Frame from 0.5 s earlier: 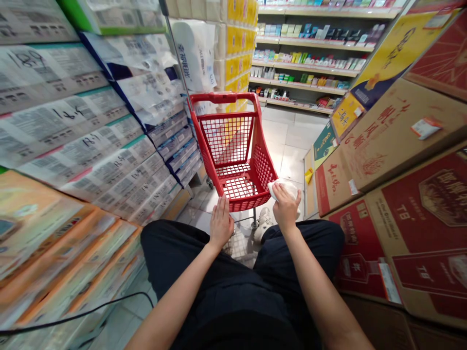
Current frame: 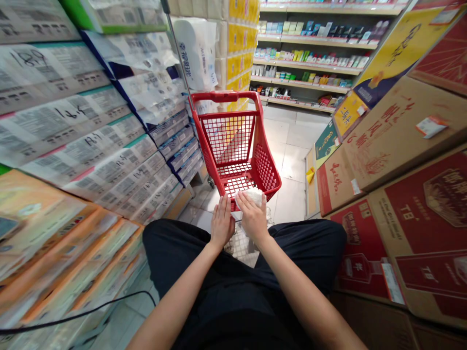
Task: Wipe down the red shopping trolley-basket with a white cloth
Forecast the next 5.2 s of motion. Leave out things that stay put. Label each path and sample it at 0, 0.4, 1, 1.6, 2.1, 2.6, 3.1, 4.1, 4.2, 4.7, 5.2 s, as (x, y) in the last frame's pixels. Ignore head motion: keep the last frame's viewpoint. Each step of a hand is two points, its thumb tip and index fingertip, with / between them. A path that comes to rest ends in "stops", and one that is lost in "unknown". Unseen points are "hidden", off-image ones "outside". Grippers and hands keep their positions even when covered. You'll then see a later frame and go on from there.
white cloth: (252, 198) (280, 192) (276, 192) (249, 199) (270, 197) (274, 194) (248, 201) (270, 195) (285, 192) (249, 199) (269, 197)
right hand: (245, 210)/(235, 196) (274, 201)/(267, 185) (274, 205)/(263, 188) (243, 212)/(232, 197) (259, 207)/(252, 190) (272, 205)/(261, 190) (237, 213)/(227, 198) (268, 207)/(256, 192) (280, 203)/(269, 188) (241, 213)/(230, 198) (257, 207)/(250, 191)

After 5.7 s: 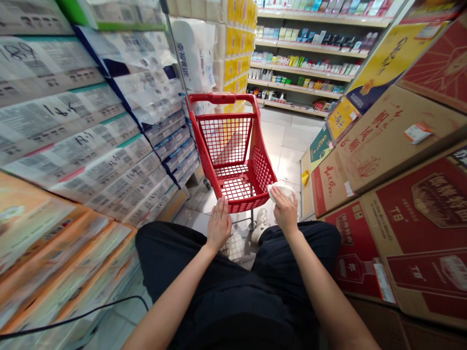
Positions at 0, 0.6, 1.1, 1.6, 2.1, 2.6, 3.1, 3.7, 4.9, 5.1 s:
white cloth: (282, 193) (260, 197) (251, 203) (284, 192) (255, 199) (252, 202) (283, 191) (265, 196) (266, 197) (249, 201)
right hand: (278, 205)/(267, 189) (256, 210)/(244, 198) (239, 213)/(232, 197) (280, 203)/(271, 188) (250, 212)/(239, 199) (241, 213)/(231, 197) (279, 202)/(269, 189) (263, 209)/(251, 196) (257, 209)/(249, 196) (236, 211)/(231, 199)

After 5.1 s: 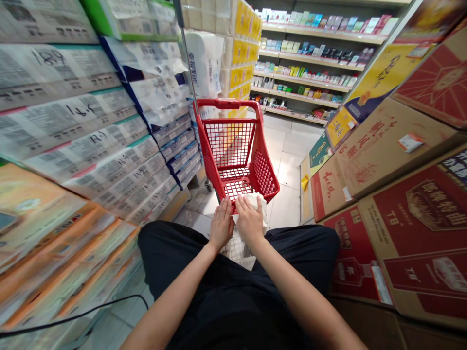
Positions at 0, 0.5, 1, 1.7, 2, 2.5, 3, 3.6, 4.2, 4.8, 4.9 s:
red shopping trolley: (236, 159) (236, 159) (236, 160) (237, 159) (240, 163) (237, 161) (241, 150) (241, 157) (237, 162) stops
white cloth: (252, 202) (265, 199) (264, 200) (283, 191) (283, 196) (253, 201) (213, 184) (201, 190) (197, 204) (194, 211) (196, 210)
left hand: (230, 218)/(231, 201) (231, 217)/(231, 200) (230, 218)/(230, 201) (231, 217)/(232, 200) (231, 220)/(230, 203) (207, 205)/(200, 190) (199, 174)/(195, 166) (187, 180)/(185, 169) (183, 193)/(180, 179) (183, 195)/(179, 182) (184, 197)/(179, 184)
right hand: (239, 212)/(234, 199) (258, 211)/(248, 200) (253, 210)/(246, 196) (277, 198)/(268, 191) (276, 204)/(267, 197) (246, 211)/(238, 201) (205, 194)/(204, 177) (188, 200)/(189, 181) (181, 212)/(184, 194) (185, 217)/(186, 197) (186, 218)/(186, 198)

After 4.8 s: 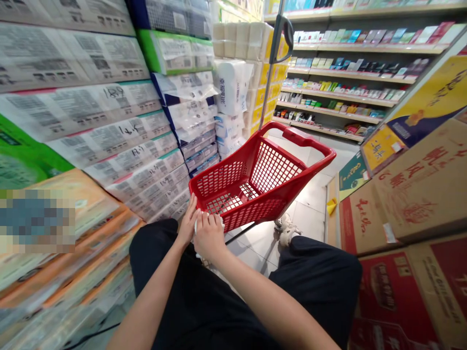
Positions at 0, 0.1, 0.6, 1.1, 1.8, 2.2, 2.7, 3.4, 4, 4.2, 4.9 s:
red shopping trolley: (255, 183) (254, 182) (251, 176) (246, 175) (262, 182) (260, 180) stops
white cloth: (206, 227) (208, 226) (219, 222) (224, 222) (208, 217) (205, 216) (204, 213) (259, 201) (223, 211) (239, 204) (221, 212)
left hand: (199, 209)/(197, 195) (199, 211)/(197, 197) (210, 211)/(204, 197) (211, 204)/(192, 192) (205, 198)/(198, 178) (202, 196)/(197, 177) (201, 191)/(197, 178) (199, 195)/(199, 185) (208, 227)/(207, 208) stops
right hand: (196, 232)/(200, 211) (198, 233)/(200, 212) (213, 235)/(209, 214) (214, 235)/(212, 217) (200, 226)/(203, 208) (196, 224)/(199, 204) (198, 226)/(195, 209) (258, 205)/(249, 194) (209, 221)/(204, 209) (240, 212)/(230, 201) (219, 219)/(210, 209)

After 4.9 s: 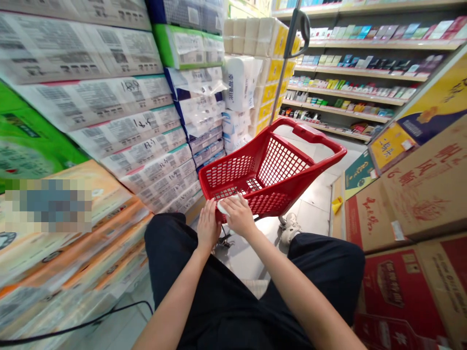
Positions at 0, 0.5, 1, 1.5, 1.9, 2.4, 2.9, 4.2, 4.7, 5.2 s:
red shopping trolley: (264, 176) (264, 176) (268, 171) (271, 169) (272, 174) (273, 179) stops
white cloth: (229, 205) (261, 196) (265, 192) (267, 191) (269, 195) (247, 202) (280, 194) (240, 203) (230, 207) (281, 183)
left hand: (217, 219)/(216, 201) (215, 217)/(215, 198) (221, 209)/(222, 190) (225, 209)/(224, 189) (224, 215)/(223, 193) (221, 224)/(220, 201) (220, 223)/(218, 200) (219, 217)/(217, 200) (220, 217)/(217, 200) unknown
right hand: (227, 212)/(219, 202) (261, 195)/(253, 187) (266, 187)/(258, 181) (269, 187)/(261, 181) (269, 194)/(262, 185) (237, 212)/(235, 197) (275, 201)/(271, 188) (244, 213)/(237, 200) (231, 216)/(225, 202) (287, 183)/(282, 166)

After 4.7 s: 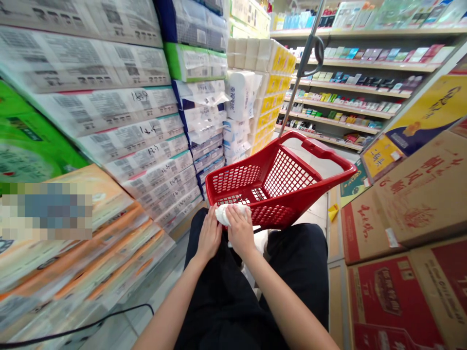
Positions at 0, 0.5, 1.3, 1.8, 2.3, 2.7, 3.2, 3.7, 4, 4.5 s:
white cloth: (231, 213) (280, 190) (235, 213) (271, 203) (238, 209) (272, 205) (251, 208) (245, 212) (243, 209) (255, 208)
right hand: (232, 222)/(226, 208) (287, 189)/(282, 174) (225, 218)/(220, 206) (267, 210)/(260, 196) (238, 221)/(226, 209) (265, 213)/(259, 195) (249, 219)/(238, 204) (233, 221)/(229, 204) (240, 222)/(230, 208) (244, 217)/(240, 201)

